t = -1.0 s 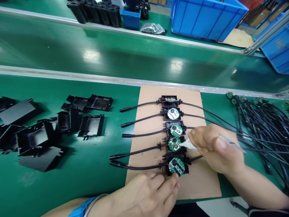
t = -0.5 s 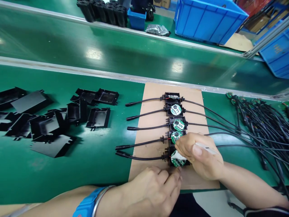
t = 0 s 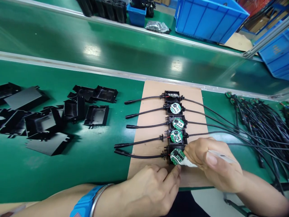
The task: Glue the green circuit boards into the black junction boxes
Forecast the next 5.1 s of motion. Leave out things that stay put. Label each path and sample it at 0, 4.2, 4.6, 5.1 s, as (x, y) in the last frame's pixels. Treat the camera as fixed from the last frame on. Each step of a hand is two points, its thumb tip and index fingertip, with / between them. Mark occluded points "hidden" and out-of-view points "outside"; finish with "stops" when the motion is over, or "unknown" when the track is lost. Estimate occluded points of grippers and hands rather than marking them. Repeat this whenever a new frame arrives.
white glue tube: (205, 159) (210, 107) (217, 94) (220, 96)
left hand: (172, 188)/(178, 178) (114, 139)/(112, 121) (159, 167)/(164, 156) (167, 161)/(165, 161)
right hand: (207, 154)/(207, 167) (211, 111)/(214, 103) (221, 99)/(220, 93) (201, 159)/(197, 158)

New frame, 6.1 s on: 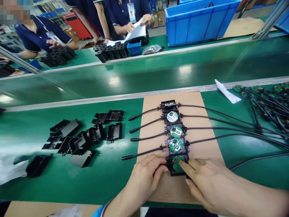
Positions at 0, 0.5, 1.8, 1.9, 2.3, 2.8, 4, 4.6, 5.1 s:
round green circuit board with cables: (179, 163) (178, 164) (181, 162) (181, 162) (180, 164) (180, 164) (184, 176) stops
black junction box: (179, 165) (178, 165) (182, 165) (182, 164) (180, 165) (181, 165) (185, 178) stops
left hand: (164, 164)/(167, 164) (160, 171)/(169, 164) (174, 176)/(184, 169) (173, 176)/(187, 166) (178, 178)/(189, 167) (183, 174)/(188, 166) (169, 167)/(177, 150) (171, 148)/(168, 145) (174, 145)/(171, 142)
right hand: (191, 180)/(183, 170) (188, 180)/(184, 174) (194, 165)/(198, 172) (195, 165)/(198, 171) (196, 168)/(198, 175) (198, 166)/(197, 173) (203, 161)/(197, 164) (211, 166)/(202, 170) (197, 161)/(187, 156)

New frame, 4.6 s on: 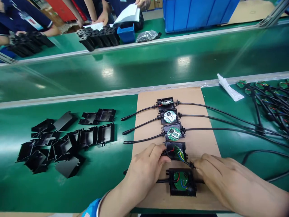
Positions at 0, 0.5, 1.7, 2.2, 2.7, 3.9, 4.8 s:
black junction box: (176, 151) (175, 150) (175, 153) (176, 155) (176, 156) (177, 153) (176, 159)
left hand: (169, 156)/(165, 150) (172, 152)/(168, 146) (157, 155)/(161, 161) (166, 167)/(168, 152) (169, 167)/(169, 157) (170, 167)/(185, 154) (158, 138)/(161, 136)
right hand: (212, 175)/(201, 179) (195, 166)/(185, 161) (190, 170)/(175, 153) unknown

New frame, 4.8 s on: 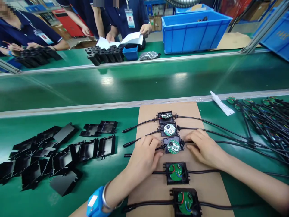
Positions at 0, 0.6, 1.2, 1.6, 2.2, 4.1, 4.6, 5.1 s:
round green circuit board with cables: (173, 146) (172, 146) (171, 145) (171, 145) (171, 145) (172, 141) (172, 157) (172, 157)
black junction box: (173, 145) (172, 147) (171, 146) (171, 145) (171, 146) (173, 144) (173, 158) (173, 158)
left hand: (159, 152)/(162, 150) (161, 148)/(163, 149) (158, 149)/(163, 146) (158, 150)/(165, 147) (157, 158)/(167, 145) unknown
right hand: (191, 145)/(187, 143) (190, 155)/(186, 157) (182, 155)/(171, 148) (181, 155)/(172, 148) (180, 155)/(174, 153) (181, 146)/(180, 145) (187, 131)/(184, 127) (188, 132)/(183, 132)

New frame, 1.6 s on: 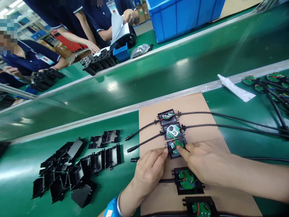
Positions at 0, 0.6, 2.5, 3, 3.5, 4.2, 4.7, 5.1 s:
round green circuit board with cables: (177, 147) (177, 147) (179, 142) (180, 161) stops
black junction box: (177, 148) (177, 148) (181, 145) (181, 164) stops
left hand: (162, 156)/(170, 152) (163, 164)/(172, 149) unknown
right hand: (191, 158)/(179, 150) (189, 157)/(182, 155) (189, 147)/(189, 145) (194, 129)/(191, 125) (195, 131)/(189, 131) (191, 140)/(185, 142) (181, 143)/(181, 143) (182, 145)/(179, 144)

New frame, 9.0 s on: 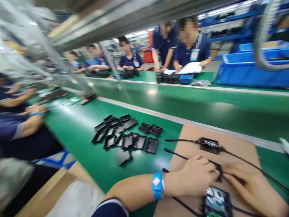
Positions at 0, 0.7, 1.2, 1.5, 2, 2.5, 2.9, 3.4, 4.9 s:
round green circuit board with cables: (210, 143) (212, 141) (208, 143) (207, 144) (204, 145) (203, 146) (202, 145) (204, 145) (208, 146)
black junction box: (210, 145) (210, 145) (208, 144) (207, 143) (204, 145) (203, 145) (203, 145) (204, 144) (207, 146)
left hand: (213, 183)/(218, 174) (197, 139)/(199, 137) (203, 140)/(202, 138) (200, 142)/(202, 139) (194, 140)/(196, 143) (192, 140)/(192, 142) (194, 142)/(192, 143) (195, 148)/(201, 143) (204, 149)/(205, 151)
right hand: (225, 174)/(221, 175) (230, 150)/(228, 147) (217, 145)/(217, 150) (214, 148)/(210, 148) (215, 151)/(209, 151) (214, 151)/(210, 152) (213, 152)/(210, 152) (212, 151)/(209, 152) (220, 147)/(220, 156)

